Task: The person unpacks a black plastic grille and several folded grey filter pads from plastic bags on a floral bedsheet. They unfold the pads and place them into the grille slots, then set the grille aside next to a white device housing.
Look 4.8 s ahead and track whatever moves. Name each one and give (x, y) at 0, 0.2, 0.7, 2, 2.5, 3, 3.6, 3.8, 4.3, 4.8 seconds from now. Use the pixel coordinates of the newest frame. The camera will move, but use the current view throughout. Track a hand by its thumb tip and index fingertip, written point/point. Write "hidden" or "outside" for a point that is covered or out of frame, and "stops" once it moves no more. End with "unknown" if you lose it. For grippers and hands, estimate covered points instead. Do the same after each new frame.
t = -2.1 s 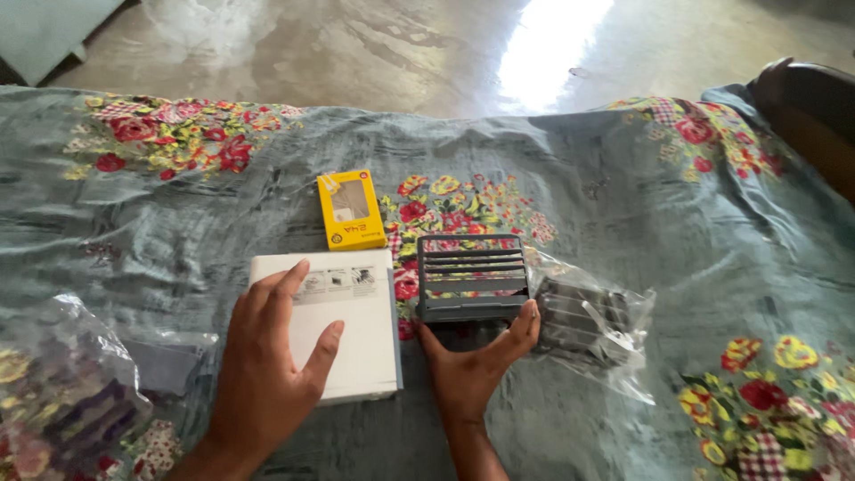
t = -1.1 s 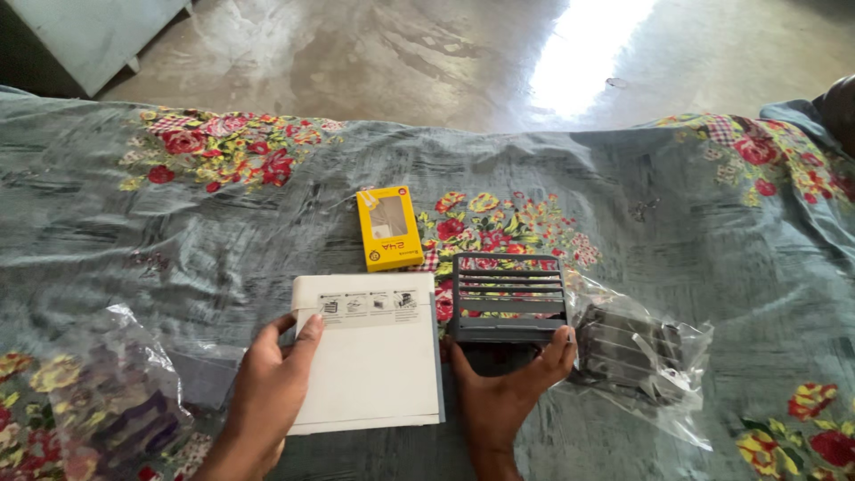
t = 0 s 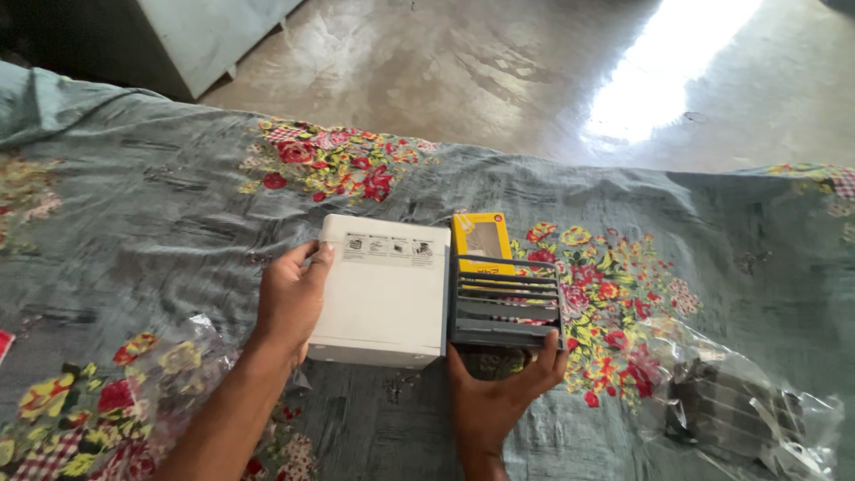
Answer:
left hand: (330, 248)/(342, 245) (327, 245)/(340, 242) (329, 244)/(340, 242) (328, 244)/(320, 240) (456, 385)/(456, 338) outside/(518, 465) (441, 366)/(415, 302) (436, 358)/(415, 299) stops
right hand: (446, 345)/(559, 333) (450, 349)/(547, 322) (476, 349)/(566, 323) (507, 345)/(570, 320) (517, 413)/(555, 366) (535, 469)/(557, 433) (514, 362)/(529, 336) (485, 371)/(496, 329) (429, 314)/(433, 265) (432, 318)/(434, 270)

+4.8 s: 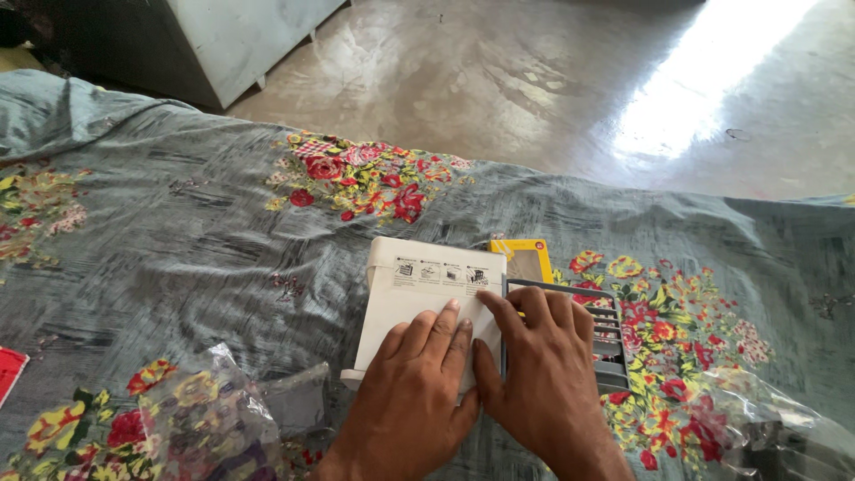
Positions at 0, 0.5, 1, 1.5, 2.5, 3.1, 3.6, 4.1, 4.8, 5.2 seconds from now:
black plastic grille: (785, 452) (785, 452) (785, 452) (785, 452) outside outside outside outside outside outside
clear plastic bag: (778, 428) (778, 428) (778, 428) (778, 428) (752, 456) (610, 469) (602, 475) (604, 471) (595, 464) (608, 479)
left hand: (477, 393)/(460, 322) (485, 384)/(472, 320) outside/(554, 409) outside outside/(724, 454) outside/(526, 433) outside (537, 468)/(535, 456) (526, 449)/(522, 421) (490, 424)/(507, 425)
right hand: (482, 347)/(484, 293) (500, 372)/(508, 316) outside/(596, 426) outside outside outside outside outside outside outside

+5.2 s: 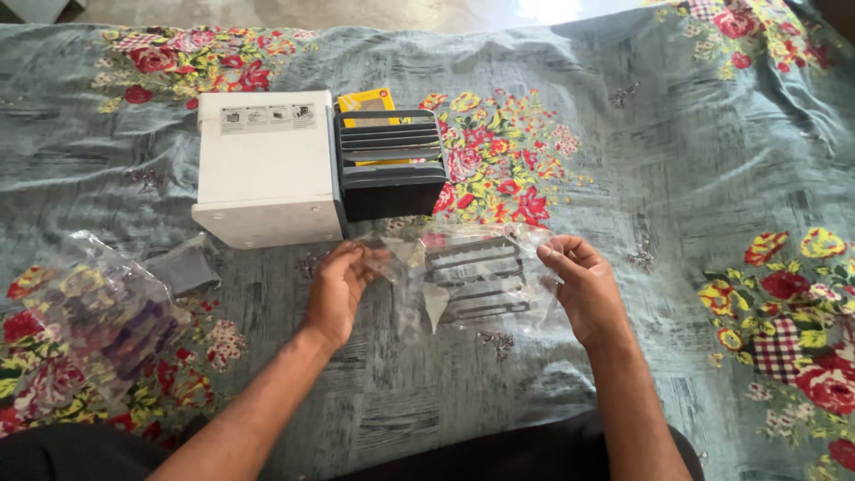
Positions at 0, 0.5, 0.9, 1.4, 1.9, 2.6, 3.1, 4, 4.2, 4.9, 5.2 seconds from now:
clear plastic bag: (468, 278) (468, 290) (459, 297) (455, 299) (454, 293) (447, 293) (445, 292) (445, 290) (461, 289) (448, 285) (448, 285)
left hand: (356, 251)/(370, 249) (362, 250)/(409, 249) (389, 296)/(419, 289) (418, 306)/(419, 290) (419, 302)/(417, 271) (400, 288)/(406, 277) (344, 241)/(372, 249) (373, 238)/(340, 209) (456, 294)/(453, 242) (438, 324)/(456, 275) (461, 328)/(464, 272)
right hand: (547, 250)/(555, 246) (534, 256)/(536, 260) (533, 258)/(530, 271) (530, 261)/(523, 267) (528, 260)/(522, 265) (520, 268)/(541, 240) (494, 291)/(510, 283) (506, 301)/(505, 290) (521, 308)/(515, 291) (592, 262)/(594, 264) (541, 274)/(540, 266)

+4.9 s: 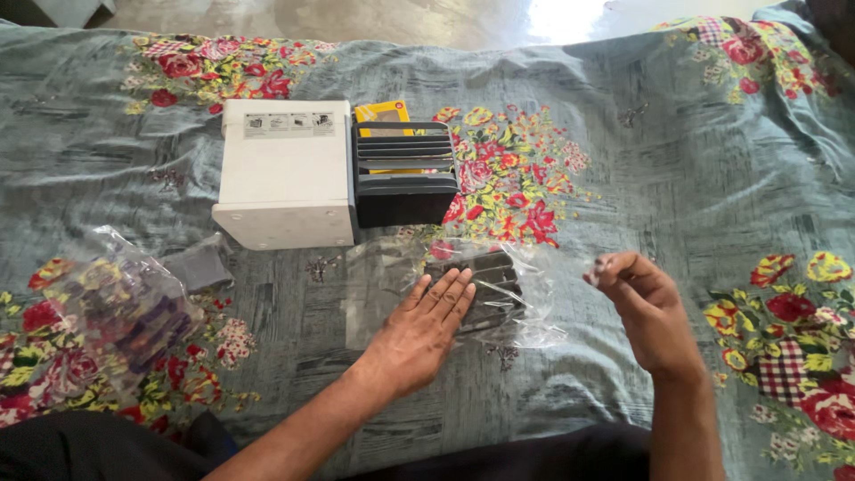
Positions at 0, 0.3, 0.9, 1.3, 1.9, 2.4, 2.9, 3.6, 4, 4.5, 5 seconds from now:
left hand: (449, 332)/(468, 285) (473, 337)/(478, 281) (453, 287)/(459, 269) (437, 294)/(460, 286) (271, 303)/(288, 282) (12, 313)/(37, 277) outside (6, 372)/(11, 364) (84, 323)/(106, 314) (378, 292)/(382, 288) (437, 290)/(441, 283)
right hand: (605, 277)/(607, 279) (553, 287)/(553, 279) (470, 297)/(474, 287) (445, 314)/(449, 296) (277, 323)/(282, 286) outside outside (50, 356)/(58, 344) (130, 316)/(133, 306) (388, 291)/(390, 280) (450, 283)/(451, 273)

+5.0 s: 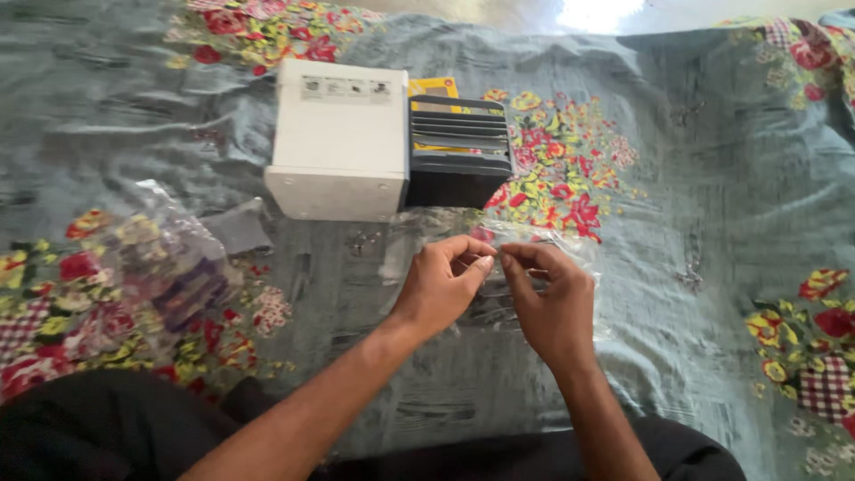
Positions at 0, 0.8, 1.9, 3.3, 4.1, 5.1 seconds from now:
black plastic grille: (497, 297) (510, 276) (512, 285) (509, 293) (509, 293) (503, 274)
left hand: (488, 261)/(491, 255) (432, 253)/(406, 236) (432, 259)/(416, 239) (385, 235)/(423, 241) (451, 283)/(450, 261) (465, 279)/(460, 229)
right hand: (506, 254)/(506, 244) (504, 301)/(528, 235) (566, 258)/(572, 235) (570, 257)/(591, 239) (565, 262)/(568, 240) (566, 248)/(566, 227)

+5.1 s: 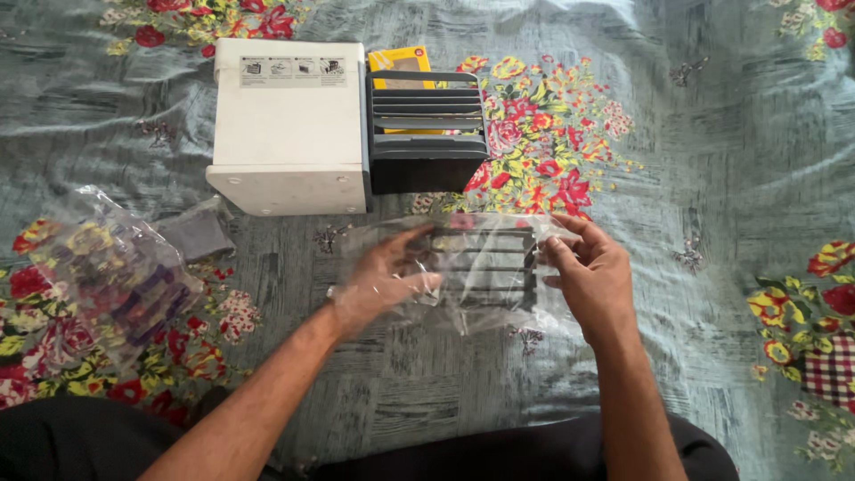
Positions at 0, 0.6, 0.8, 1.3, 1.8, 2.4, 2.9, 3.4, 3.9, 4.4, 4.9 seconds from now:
black plastic grille: (484, 271) (455, 243) (459, 236) (466, 242) (443, 230) (465, 261) (478, 275) (481, 262) (482, 252) (471, 245) (471, 243)
clear plastic bag: (457, 274) (455, 247) (463, 238) (480, 247) (579, 227) (703, 170) (645, 166) (649, 158) stops
left hand: (439, 282)/(435, 224) (400, 248)/(391, 205) (403, 248)/(401, 205) (416, 250)/(413, 208) (392, 233)/(390, 200) (418, 262)/(415, 224) (433, 281)/(430, 234) (427, 267)/(427, 224) (432, 269)/(424, 220) (422, 275)/(416, 205) (424, 276)/(417, 205)
right hand: (552, 240)/(553, 215) (564, 231)/(567, 208) (562, 253)/(590, 211) (561, 285)/(575, 230) (658, 253)/(690, 223) (742, 255)/(783, 260) (685, 234)/(724, 239) (591, 244)/(601, 224) (539, 246)/(532, 224) (536, 256)/(523, 224) (537, 245)/(525, 225)

